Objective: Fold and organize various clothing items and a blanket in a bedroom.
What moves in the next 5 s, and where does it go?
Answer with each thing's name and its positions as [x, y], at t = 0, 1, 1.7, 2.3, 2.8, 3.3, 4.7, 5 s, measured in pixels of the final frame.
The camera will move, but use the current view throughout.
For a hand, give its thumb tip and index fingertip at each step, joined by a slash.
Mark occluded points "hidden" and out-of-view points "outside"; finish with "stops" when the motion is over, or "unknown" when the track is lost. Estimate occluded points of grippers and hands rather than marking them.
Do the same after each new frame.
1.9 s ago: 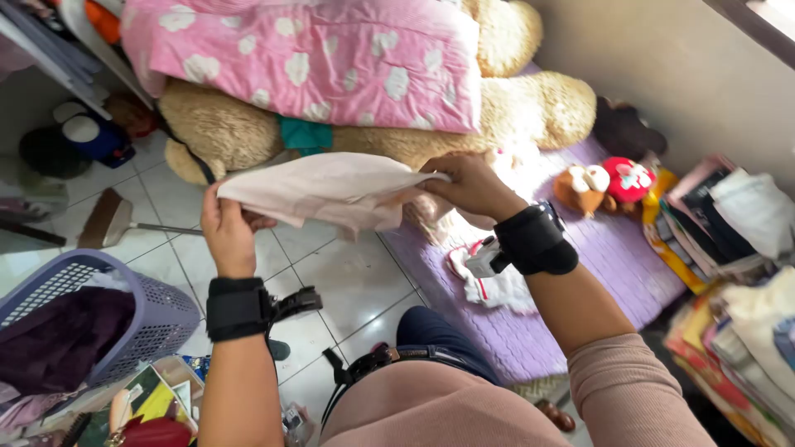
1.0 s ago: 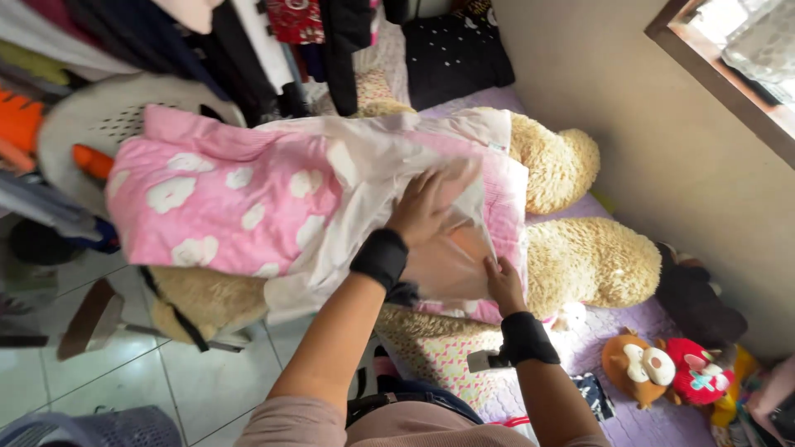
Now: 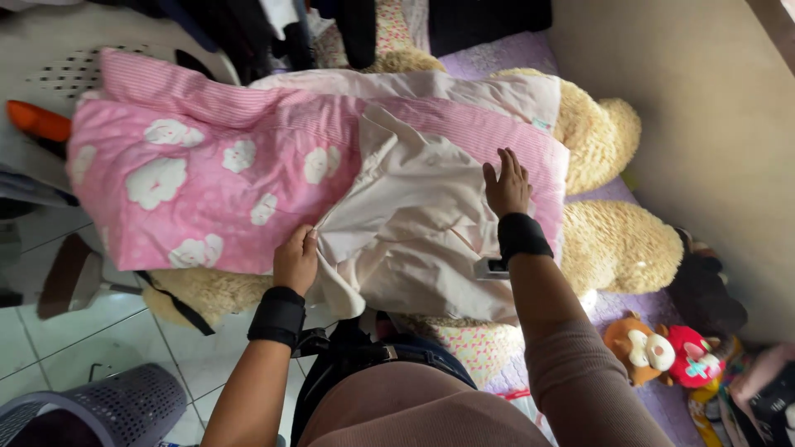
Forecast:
cream short-sleeved shirt: [416, 223] [402, 228] [416, 226] [412, 222] [418, 242] [527, 72] [430, 162] [440, 175]
left hand: [315, 231]/[313, 229] [315, 202]/[285, 190] [337, 215]/[313, 214] [301, 211]/[295, 221] [300, 173]/[298, 169] [300, 23]/[300, 2] [348, 232]/[343, 218] [329, 220]/[330, 226]
right hand: [485, 167]/[501, 148] [529, 284]/[537, 287] [550, 244]/[548, 251] [536, 248]/[543, 248] [576, 233]/[576, 241] [749, 210]/[770, 207] [519, 282]/[531, 264] [492, 331]/[480, 314]

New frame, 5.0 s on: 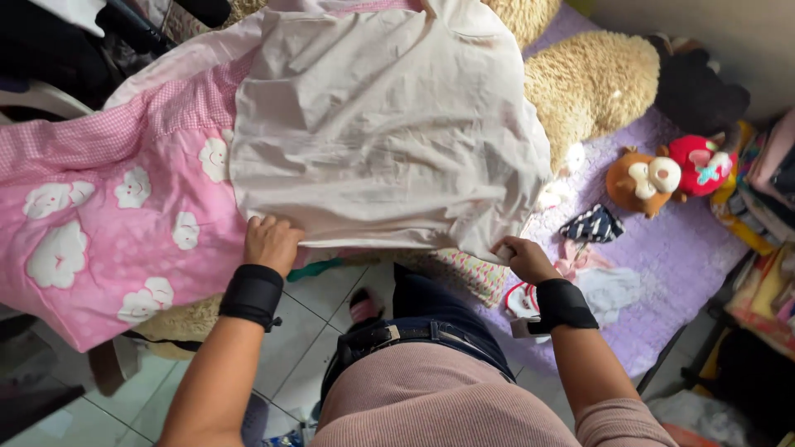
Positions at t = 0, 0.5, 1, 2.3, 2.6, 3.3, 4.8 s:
cream short-sleeved shirt: [385, 130] [418, 117] [411, 137] [401, 155] [401, 162] [410, 136] [368, 132]
left hand: [293, 236]/[298, 241] [313, 241]/[311, 233] [292, 267]/[295, 260] [296, 213]/[285, 197] [425, 210]/[423, 203] [459, 184]/[458, 165] [258, 72]/[250, 62]
right hand: [510, 261]/[491, 249] [535, 260]/[569, 229] [530, 271]/[546, 263] [514, 130]/[514, 109] [518, 142]/[515, 136] [519, 178]/[527, 174] [450, 29]/[461, 33]

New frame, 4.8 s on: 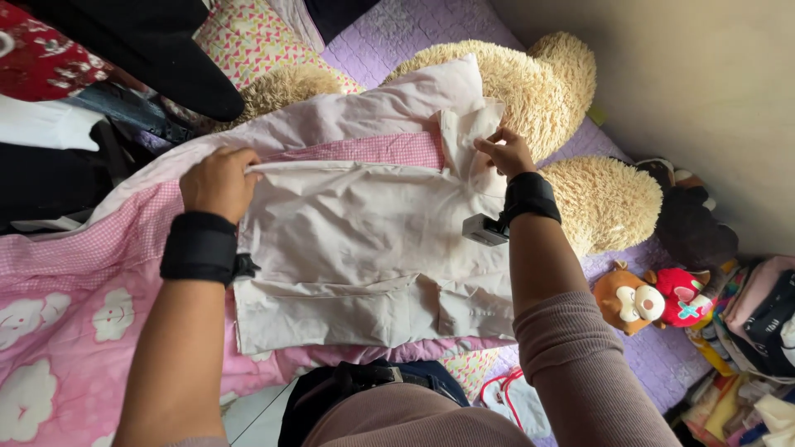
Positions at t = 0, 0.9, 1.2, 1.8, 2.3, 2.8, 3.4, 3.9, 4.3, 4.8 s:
cream short-sleeved shirt: [373, 242] [388, 286] [394, 296] [407, 278] [391, 277] [391, 282] [385, 280] [387, 279] [398, 269] [379, 270]
left hand: [262, 177]/[255, 165] [244, 285]/[252, 276] [259, 305]/[265, 300] [491, 329]/[497, 294] [457, 285]/[451, 257] [346, 276]/[326, 252] [276, 258]/[241, 255] [252, 248]/[233, 229] [290, 211]/[276, 211] [228, 183]/[214, 175]
right hand: [477, 139]/[487, 141] [527, 234]/[544, 216] [505, 344]/[509, 313] [523, 371]/[527, 324] [534, 291]/[541, 268] [533, 253]/[530, 262] [395, 290]/[409, 260] [323, 300]/[334, 263] [322, 305]/[333, 268] [323, 309]/[331, 271]

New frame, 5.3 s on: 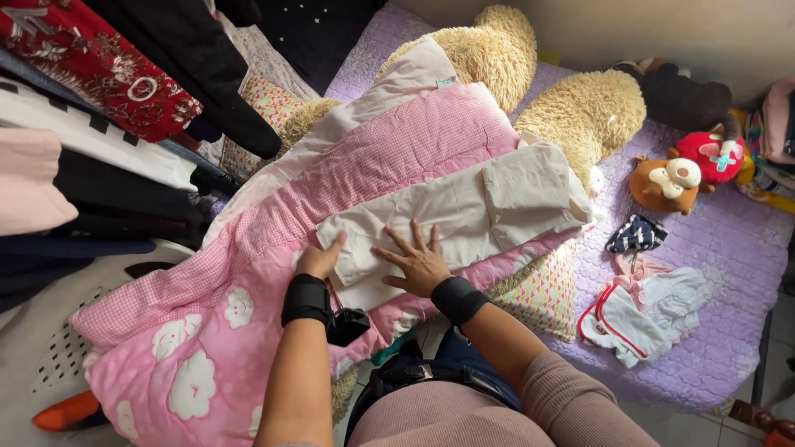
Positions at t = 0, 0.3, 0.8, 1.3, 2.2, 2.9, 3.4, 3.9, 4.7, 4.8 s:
cream short-sleeved shirt: [447, 223] [459, 218] [497, 184] [479, 176] [480, 162] [473, 192] [508, 157] [513, 182] [496, 182] [500, 180]
left hand: [344, 237]/[315, 252] [357, 247]/[342, 229] [434, 205]/[441, 177] [415, 208]/[405, 218] [442, 190]/[435, 188] [459, 203]/[436, 196] [525, 203]/[536, 197] [482, 195]/[479, 190] [510, 217]/[505, 202] [497, 215]/[497, 197]
right hand: [384, 283]/[375, 249] [393, 249]/[395, 217] [452, 205]/[464, 177] [477, 174]/[490, 147] [459, 170]/[445, 157] [500, 174]/[493, 189] [551, 153]/[527, 158] [553, 166]/[556, 174] [503, 200]/[498, 207] [505, 203]/[495, 203]

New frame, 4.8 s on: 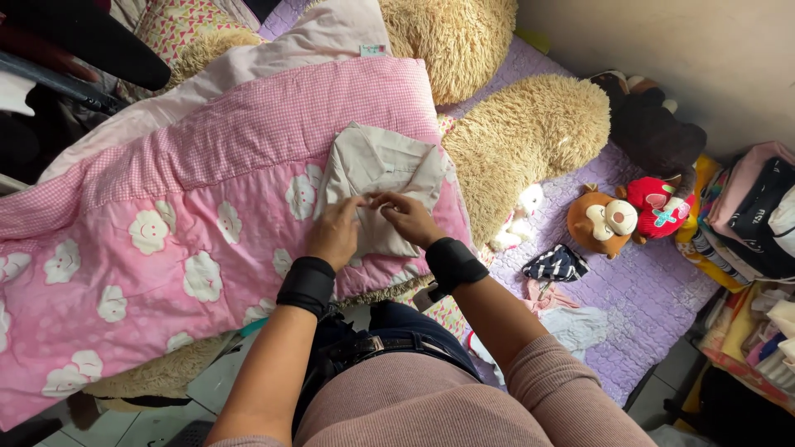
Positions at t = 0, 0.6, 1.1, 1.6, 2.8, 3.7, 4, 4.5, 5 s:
cream short-sleeved shirt: [383, 184] [366, 174] [388, 209] [496, 429] outside outside outside outside outside
left hand: [361, 226]/[367, 205] [326, 184]/[312, 184] [353, 210]/[361, 193] [491, 437]/[513, 418] outside outside outside outside outside
right hand: [383, 211]/[374, 207] [397, 194]/[400, 196] [407, 244]/[413, 232] outside outside outside outside outside outside

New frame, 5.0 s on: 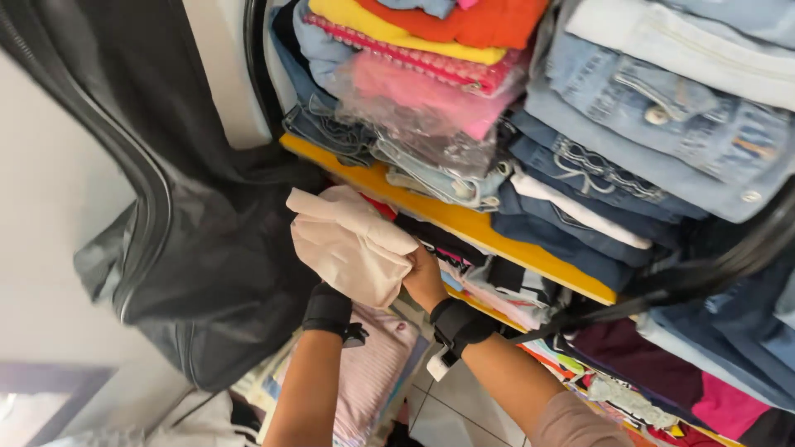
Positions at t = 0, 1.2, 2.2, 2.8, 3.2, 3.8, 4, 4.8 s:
cream short-sleeved shirt: [352, 246] [360, 232] [351, 206] [294, 224] [294, 224] hidden hidden hidden
left hand: [350, 233]/[340, 209] [347, 218]/[335, 206] [344, 240]/[342, 207] outside outside outside outside outside
right hand: [386, 260]/[394, 237] [370, 210]/[371, 197] [374, 228]/[367, 202] [360, 444]/[326, 405] outside outside outside outside

